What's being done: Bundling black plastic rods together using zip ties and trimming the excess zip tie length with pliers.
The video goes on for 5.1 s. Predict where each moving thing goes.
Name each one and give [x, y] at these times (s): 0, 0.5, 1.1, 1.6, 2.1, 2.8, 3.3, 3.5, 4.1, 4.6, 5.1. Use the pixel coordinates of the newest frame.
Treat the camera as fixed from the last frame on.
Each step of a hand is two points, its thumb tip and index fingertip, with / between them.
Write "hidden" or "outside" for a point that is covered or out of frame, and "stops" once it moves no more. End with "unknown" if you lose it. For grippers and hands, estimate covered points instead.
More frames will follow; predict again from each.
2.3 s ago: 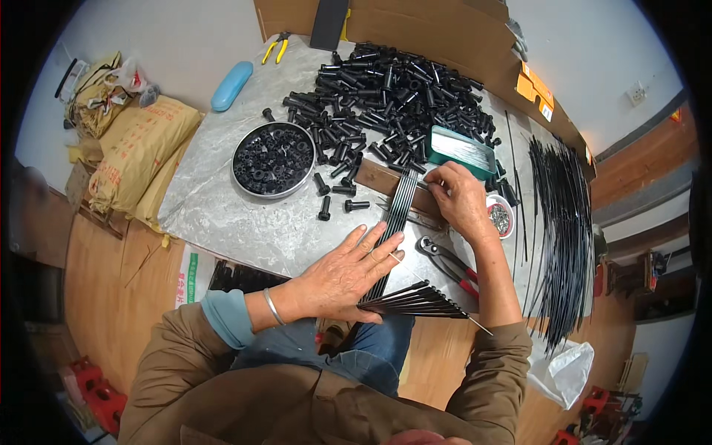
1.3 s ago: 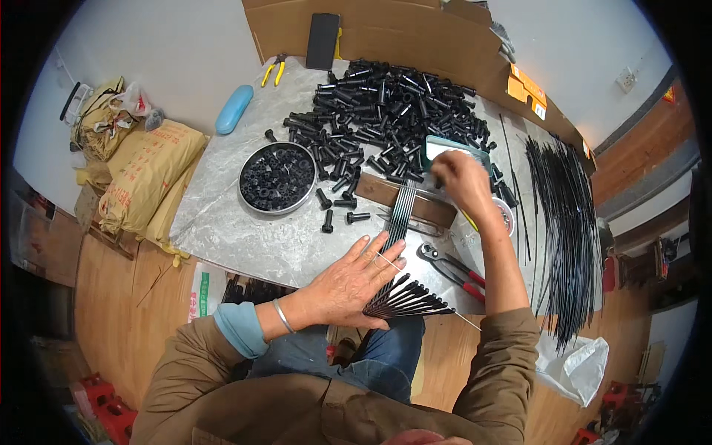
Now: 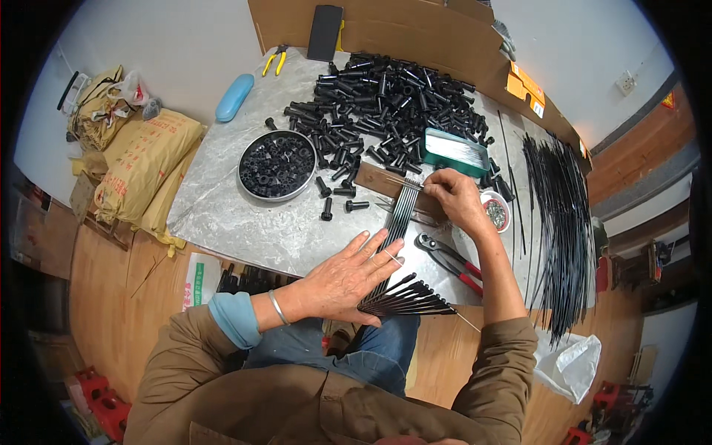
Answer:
bundle of black rods: [387, 256] [389, 255] [391, 254] [393, 253] [392, 270] [311, 280] [299, 384] [346, 345] [351, 311] [370, 336] [352, 379]
thin metal tie wire: [403, 180] [412, 186] [410, 183] [416, 187] [404, 184] hidden hidden hidden [353, 290] [378, 313] [366, 321]
right hand: [431, 188]/[432, 184] [429, 186]/[429, 185] [427, 181]/[427, 180] [440, 186]/[441, 187] [417, 229]/[398, 210] [355, 334]/[353, 336] [343, 369]/[334, 349] [338, 420]/[334, 402] [326, 363]/[325, 348] [335, 391]/[328, 376] outside

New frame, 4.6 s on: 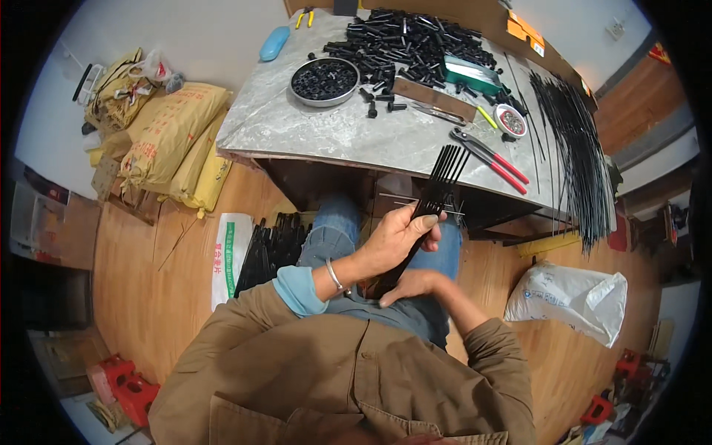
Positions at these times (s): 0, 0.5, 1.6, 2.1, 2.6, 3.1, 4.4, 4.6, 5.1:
bundle of black rods: [417, 228] [406, 267] [409, 269] [407, 268] [418, 246] [424, 242] [399, 256] [396, 259] [394, 259]
thin metal tie wire: [423, 202] [416, 199] [428, 203] [442, 211] [444, 202] hidden [426, 200] [426, 200] [419, 195]
left hand: [433, 220]/[441, 218] [433, 207]/[439, 217] [428, 206]/[439, 215] [434, 226]/[444, 210] [383, 37]/[382, 37] [401, 18]/[397, 14] [403, 178]/[403, 179] [403, 180]/[404, 180] [399, 172]/[398, 172]
right hand: [382, 306]/[373, 294] [584, 246]/[516, 251] [459, 211]/[458, 216] [407, 234]/[397, 222] [423, 217]/[411, 217] [429, 216]/[419, 213] [408, 218]/[398, 221] [405, 218]/[396, 221] [402, 216]/[394, 215]

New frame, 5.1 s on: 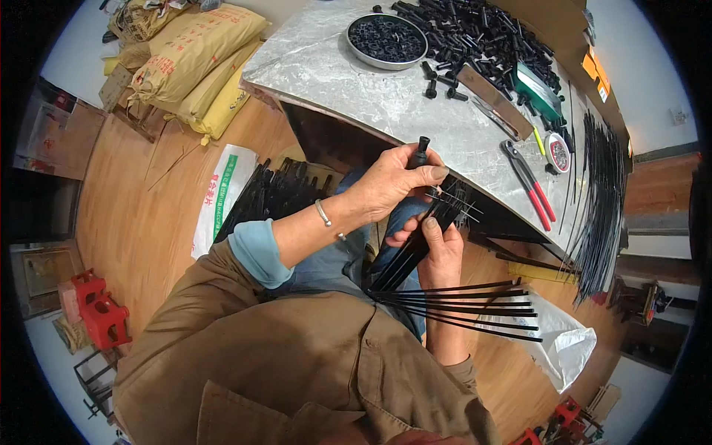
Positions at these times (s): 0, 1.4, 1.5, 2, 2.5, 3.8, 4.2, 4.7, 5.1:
thin metal tie wire: [455, 201] [454, 200] [454, 200] [455, 200] [457, 200] [460, 202] [457, 204] [443, 197] [439, 193]
black plastic tube fitting: [419, 155] [426, 151] [424, 151] [423, 150] [422, 147] [426, 149] [418, 178] [409, 171] [410, 176]
left hand: [444, 172]/[440, 168] [452, 172]/[445, 167] [450, 170]/[446, 167] [450, 167]/[447, 166] [449, 166]/[447, 163] [449, 173]/[448, 173] [435, 203]/[433, 191] [429, 195]/[426, 183] [428, 195]/[427, 183]
right hand: [430, 217]/[419, 211] [431, 215]/[420, 209] [431, 214]/[420, 208] [433, 215]/[424, 209] [434, 214]/[423, 209] [431, 212]/[423, 213] [428, 212]/[422, 205] [411, 217]/[407, 216] [417, 215]/[404, 218]

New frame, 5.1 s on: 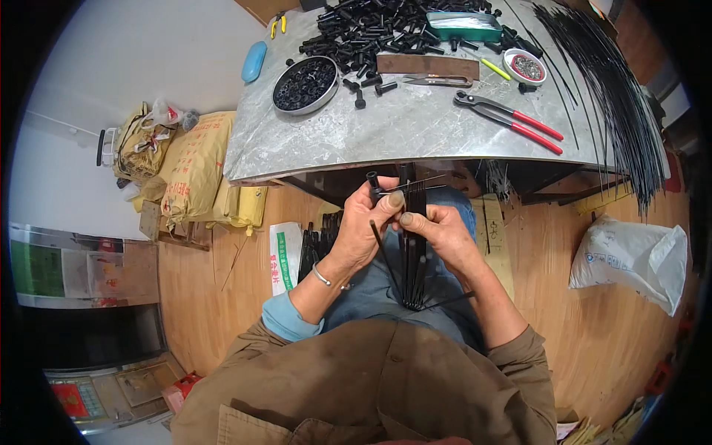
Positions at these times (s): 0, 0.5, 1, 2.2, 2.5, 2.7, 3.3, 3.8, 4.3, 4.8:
bundle of black rods: [414, 254] [414, 258] [412, 264] [406, 266] [407, 266] [405, 268] [408, 256] [416, 262] [415, 258] [409, 247]
thin metal tie wire: [414, 186] [411, 189] [419, 189] [414, 189] [413, 189] [412, 191] [420, 190] [422, 202] [434, 192] [446, 182]
black plastic tube fitting: [375, 187] [374, 189] [363, 158] [404, 156] [403, 156] [401, 161] [406, 162] [425, 171] [413, 164] [430, 155]
left hand: [399, 195]/[398, 184] [400, 200]/[400, 191] [356, 142]/[384, 140] [399, 156]/[422, 147] [402, 155]/[421, 149] [391, 153]/[418, 153] [407, 201]/[408, 179] [416, 212]/[424, 191] [408, 200]/[415, 182] [417, 212]/[415, 184]
right hand: [402, 218]/[398, 226] [404, 221]/[405, 220] [408, 206]/[411, 198] [408, 202]/[408, 200] [408, 203]/[407, 200] [407, 204]/[405, 200] [410, 210]/[409, 206] [426, 218]/[409, 214] [416, 206]/[403, 196] [423, 193]/[418, 183]

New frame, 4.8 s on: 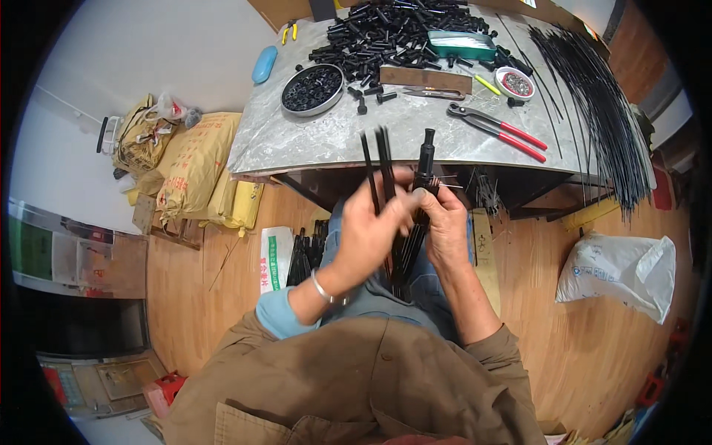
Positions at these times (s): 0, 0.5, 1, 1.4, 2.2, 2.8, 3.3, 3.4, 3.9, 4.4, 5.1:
bundle of black rods: [403, 239] [393, 230] [399, 234] [394, 234] [397, 236] [404, 224] [403, 231] [402, 227] [389, 226] [390, 225] [384, 223]
thin metal tie wire: [439, 181] [423, 181] [421, 182] [416, 184] [421, 192] [420, 189] [420, 187] [420, 186] [411, 183] [410, 186] [406, 196]
black plastic tube fitting: [426, 156] [407, 153] [412, 160] [406, 161] [411, 168] [435, 154] [422, 159] [414, 149] [396, 148] [398, 151] [395, 157]
left hand: [412, 205]/[411, 181] [406, 184]/[405, 169] [408, 192]/[405, 177] [408, 193]/[408, 185] [407, 196]/[412, 182] [420, 170]/[439, 176] [416, 175]/[436, 184] [407, 168]/[425, 181] [392, 167]/[408, 177] [397, 172]/[411, 178] [392, 180]/[413, 187]
right hand: [418, 191]/[413, 183] [404, 193]/[409, 178] [406, 198]/[413, 209] [399, 209]/[407, 212] [404, 210]/[413, 214] [417, 199]/[424, 177] [411, 200]/[412, 180] [405, 193]/[411, 178] [416, 186]/[412, 193] [421, 183]/[420, 187] [506, 136]/[516, 133]

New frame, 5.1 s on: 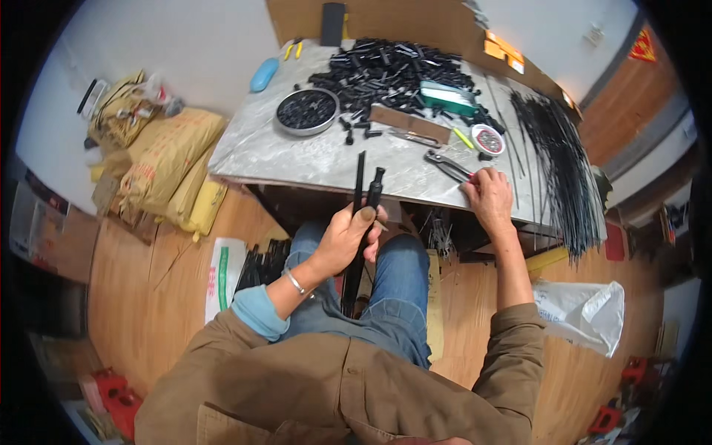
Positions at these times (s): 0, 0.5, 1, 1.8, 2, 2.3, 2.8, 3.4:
black plastic tube fitting: [375, 188] [369, 182] [372, 182] [385, 194] [385, 193] [379, 192] [387, 200] [380, 197]
red-handled pliers: [458, 171] [452, 214] [419, 237] [411, 280] [410, 278] [413, 268] [396, 295] [396, 290]
left hand: [371, 207]/[384, 217] [368, 200]/[377, 218] [368, 203]/[377, 217] [376, 212]/[386, 231] [372, 213]/[383, 232] [368, 213]/[380, 231] [369, 217]/[383, 243] [366, 213]/[380, 242]
right hand: [470, 184]/[479, 182] [445, 232]/[452, 233] [440, 252]/[438, 242] [416, 309]/[414, 292] [425, 289]/[423, 288] [427, 289]/[423, 270] [406, 304]/[383, 311] [395, 297]/[394, 316]

